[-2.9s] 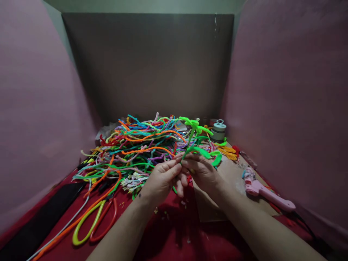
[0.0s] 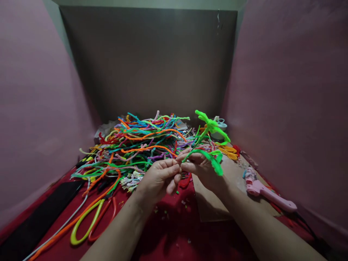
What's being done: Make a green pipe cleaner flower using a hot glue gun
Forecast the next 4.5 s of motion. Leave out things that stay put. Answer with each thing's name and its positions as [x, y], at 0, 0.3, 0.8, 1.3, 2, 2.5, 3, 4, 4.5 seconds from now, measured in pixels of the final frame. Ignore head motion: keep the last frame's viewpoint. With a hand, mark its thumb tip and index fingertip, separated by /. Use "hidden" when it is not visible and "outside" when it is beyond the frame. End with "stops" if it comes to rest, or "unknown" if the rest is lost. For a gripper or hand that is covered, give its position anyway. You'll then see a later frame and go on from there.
green pipe cleaner flower: [206, 134] [206, 134] [195, 131] [198, 134] [198, 132] [198, 134] [202, 134] [191, 134] [176, 140]
left hand: [182, 166]/[181, 173] [181, 167]/[183, 175] [186, 167]/[183, 170] [184, 167]/[183, 172] [182, 165]/[184, 173] [182, 165]/[181, 168] [180, 162]/[181, 172] [179, 158]/[176, 159] [179, 163]/[178, 168]

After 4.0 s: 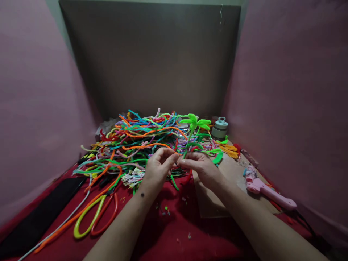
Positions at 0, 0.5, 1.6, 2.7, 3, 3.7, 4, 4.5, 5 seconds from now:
green pipe cleaner flower: [192, 131] [178, 138] [170, 139] [176, 152] stops
red and yellow scissors: [102, 204] [102, 204] [102, 204] [104, 211] [97, 227] [164, 226] [168, 216] [170, 212] [170, 209]
left hand: [180, 155]/[177, 156] [180, 161]/[178, 166] [174, 157]/[174, 161] [99, 216]/[100, 215] [91, 234]/[100, 222] [173, 233]/[176, 206] [176, 222]/[179, 200] [178, 215]/[181, 196] [179, 212]/[181, 194]
right hand: [180, 162]/[180, 166] [174, 175]/[172, 176] [180, 171]/[178, 178] [175, 173]/[176, 175] [175, 173]/[177, 176] [178, 171]/[176, 173] [177, 171]/[178, 172] [179, 172]/[179, 175] [179, 173]/[179, 177]

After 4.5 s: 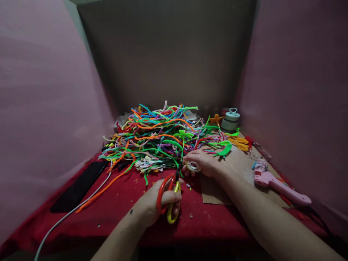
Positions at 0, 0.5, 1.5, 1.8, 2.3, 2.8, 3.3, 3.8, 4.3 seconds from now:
red and yellow scissors: [172, 191] [172, 190] hidden hidden [117, 192] stops
floral tape roll: [192, 167] [192, 167] [192, 164] hidden hidden hidden hidden [203, 166] [203, 168]
right hand: [184, 160]/[184, 163] [184, 161]/[184, 165] [184, 160]/[182, 165] [181, 162]/[179, 169] [179, 164]/[178, 171] [177, 170]/[169, 160] [192, 156]/[191, 155] [196, 167]/[196, 167] [185, 167]/[187, 170]

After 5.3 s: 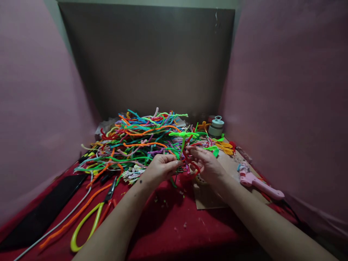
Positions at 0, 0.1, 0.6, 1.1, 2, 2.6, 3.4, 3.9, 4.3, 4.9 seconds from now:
green pipe cleaner flower: [183, 141] [183, 141] [145, 121] [146, 122] [163, 131] [161, 134] [179, 142] [177, 140] stops
red pipe cleaner: [190, 165] [190, 164] [190, 156] [166, 169] hidden hidden [171, 167] stops
left hand: [185, 162]/[174, 171] [185, 162]/[174, 171] [154, 145]/[155, 147] [156, 144]/[157, 148] [168, 154]/[169, 158] [171, 154]/[168, 159] [174, 162]/[169, 168] [173, 161]/[169, 165] [175, 161]/[170, 167] [174, 161]/[173, 164]
right hand: [190, 152]/[189, 150] [187, 153]/[187, 150] [181, 150]/[180, 155] [167, 147]/[164, 151] [167, 164]/[167, 168] [166, 161]/[168, 162] [174, 160]/[172, 161] [174, 159]/[170, 155] [181, 156]/[170, 151] [181, 158]/[168, 155]

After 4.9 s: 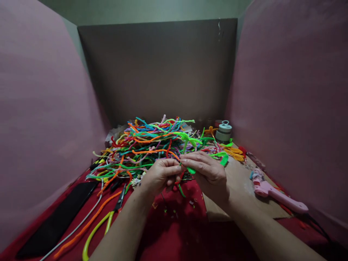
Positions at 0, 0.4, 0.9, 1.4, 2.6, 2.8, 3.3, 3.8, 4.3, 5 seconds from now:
green pipe cleaner flower: [185, 145] [172, 139] [168, 140] [183, 139] [174, 147] [178, 147] [179, 146] [176, 147] [167, 153] [165, 153]
left hand: [184, 169]/[183, 171] [180, 160]/[175, 165] [180, 158]/[171, 167] [177, 157]/[173, 155] [163, 158]/[171, 149] [160, 159]/[169, 146] [155, 148]/[153, 144] [161, 148]/[158, 145] [168, 155]/[167, 164] [170, 153]/[173, 160]
right hand: [192, 167]/[179, 164] [201, 153]/[197, 143] [185, 160]/[184, 156] [179, 165]/[180, 169] [174, 177]/[177, 180] [176, 175]/[180, 178] [176, 172]/[179, 177] [173, 176]/[176, 179] [168, 185]/[171, 190] [169, 175]/[170, 185]

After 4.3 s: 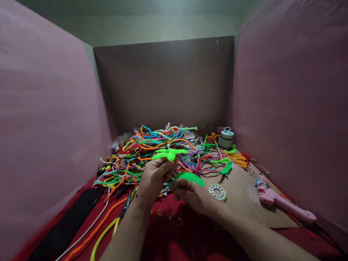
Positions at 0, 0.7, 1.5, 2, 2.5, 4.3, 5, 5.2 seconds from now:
green pipe cleaner flower: [172, 159] [170, 159] [169, 160] [169, 168] [165, 169] [169, 171] [171, 162] [170, 165]
left hand: [174, 161]/[173, 170] [175, 159]/[178, 166] [177, 163]/[176, 162] [178, 168]/[178, 176] [178, 168]/[171, 180] [188, 180]/[186, 167] [178, 166]/[177, 173] [175, 168]/[174, 172]
right hand: [174, 190]/[176, 196] [174, 180]/[175, 191] [176, 179]/[175, 188] [180, 187]/[179, 195] [180, 190]/[179, 199] [178, 191]/[177, 206] [176, 183]/[174, 197] [172, 188]/[169, 194]

